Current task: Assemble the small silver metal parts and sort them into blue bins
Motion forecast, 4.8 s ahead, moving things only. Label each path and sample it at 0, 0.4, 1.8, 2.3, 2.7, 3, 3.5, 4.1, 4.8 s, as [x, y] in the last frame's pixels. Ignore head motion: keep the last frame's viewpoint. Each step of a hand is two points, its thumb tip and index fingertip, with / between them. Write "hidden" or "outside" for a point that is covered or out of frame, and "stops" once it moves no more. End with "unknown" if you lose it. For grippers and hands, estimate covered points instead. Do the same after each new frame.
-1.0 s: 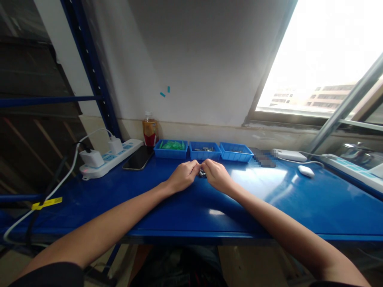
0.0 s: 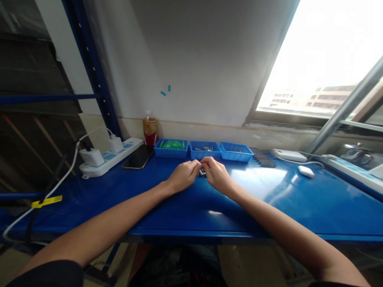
left hand: [201, 166]/[200, 173] [201, 168]/[198, 174] [199, 176]/[202, 174] [199, 178]/[198, 176] [198, 170]/[198, 170] [199, 167]/[198, 171] [199, 167]/[199, 168] [200, 168]/[201, 165] [202, 174]/[203, 171]
right hand: [205, 165]/[201, 164] [204, 166]/[201, 168] [241, 144]/[240, 142] [222, 153]/[221, 153] [202, 172]/[201, 167] [201, 171]/[201, 169] [202, 168]/[202, 167] [202, 166]/[203, 170] [217, 147]/[219, 148]

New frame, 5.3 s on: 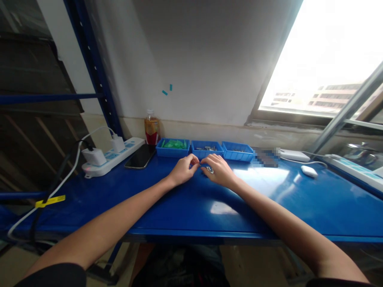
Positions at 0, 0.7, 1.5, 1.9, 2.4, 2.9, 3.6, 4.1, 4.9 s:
small silver metal part: [199, 163] [201, 165] [201, 163] [201, 162] [222, 146] hidden hidden hidden hidden
left hand: [200, 164]/[199, 164] [203, 167]/[203, 169] [200, 165]/[202, 167] [200, 164]/[202, 166] [203, 174]/[208, 166] [203, 177]/[203, 177] [199, 176]/[200, 173] [197, 174]/[198, 173] [202, 169]/[201, 167]
right hand: [202, 169]/[201, 165] [204, 168]/[203, 167] [204, 165]/[204, 167] [202, 167]/[202, 164] [224, 147]/[222, 150] [230, 148]/[231, 149] [203, 175]/[202, 172] [202, 175]/[200, 170] [203, 166]/[203, 171]

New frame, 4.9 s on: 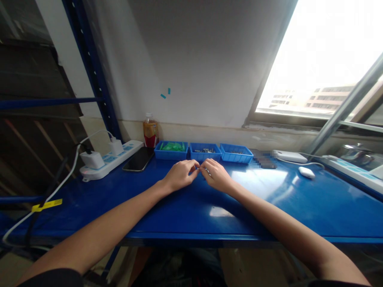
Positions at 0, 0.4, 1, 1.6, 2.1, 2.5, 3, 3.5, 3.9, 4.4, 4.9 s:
left hand: [200, 171]/[200, 169] [200, 166]/[197, 176] [204, 182]/[206, 172] [203, 181]/[204, 175] [195, 176]/[201, 174] [200, 171]/[199, 163] [199, 170]/[198, 162] [201, 169]/[199, 167] [200, 168]/[198, 164] [203, 171]/[197, 166] [200, 168]/[201, 165]
right hand: [201, 168]/[201, 173] [201, 170]/[199, 168] [234, 145]/[236, 145] [205, 169]/[206, 176] [204, 171]/[202, 174] [202, 175]/[200, 172] [201, 172]/[200, 172] [203, 169]/[200, 171] [202, 169]/[200, 171] [201, 172]/[199, 173] [202, 169]/[201, 170]

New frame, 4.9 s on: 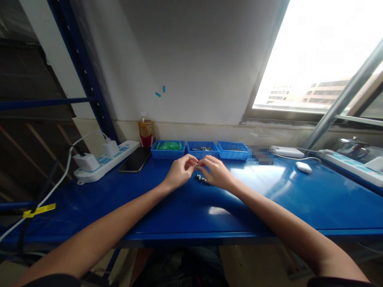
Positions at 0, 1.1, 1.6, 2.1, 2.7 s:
small silver metal part: [197, 164] [198, 163] [197, 163] [227, 142] hidden
left hand: [197, 166]/[198, 164] [199, 170]/[200, 162] [196, 162]/[197, 167] [197, 178]/[203, 175] [194, 177]/[194, 176]
right hand: [199, 168]/[198, 169] [200, 164]/[200, 169] [198, 168]/[196, 164] [227, 144]/[227, 144] [230, 147]/[232, 148]

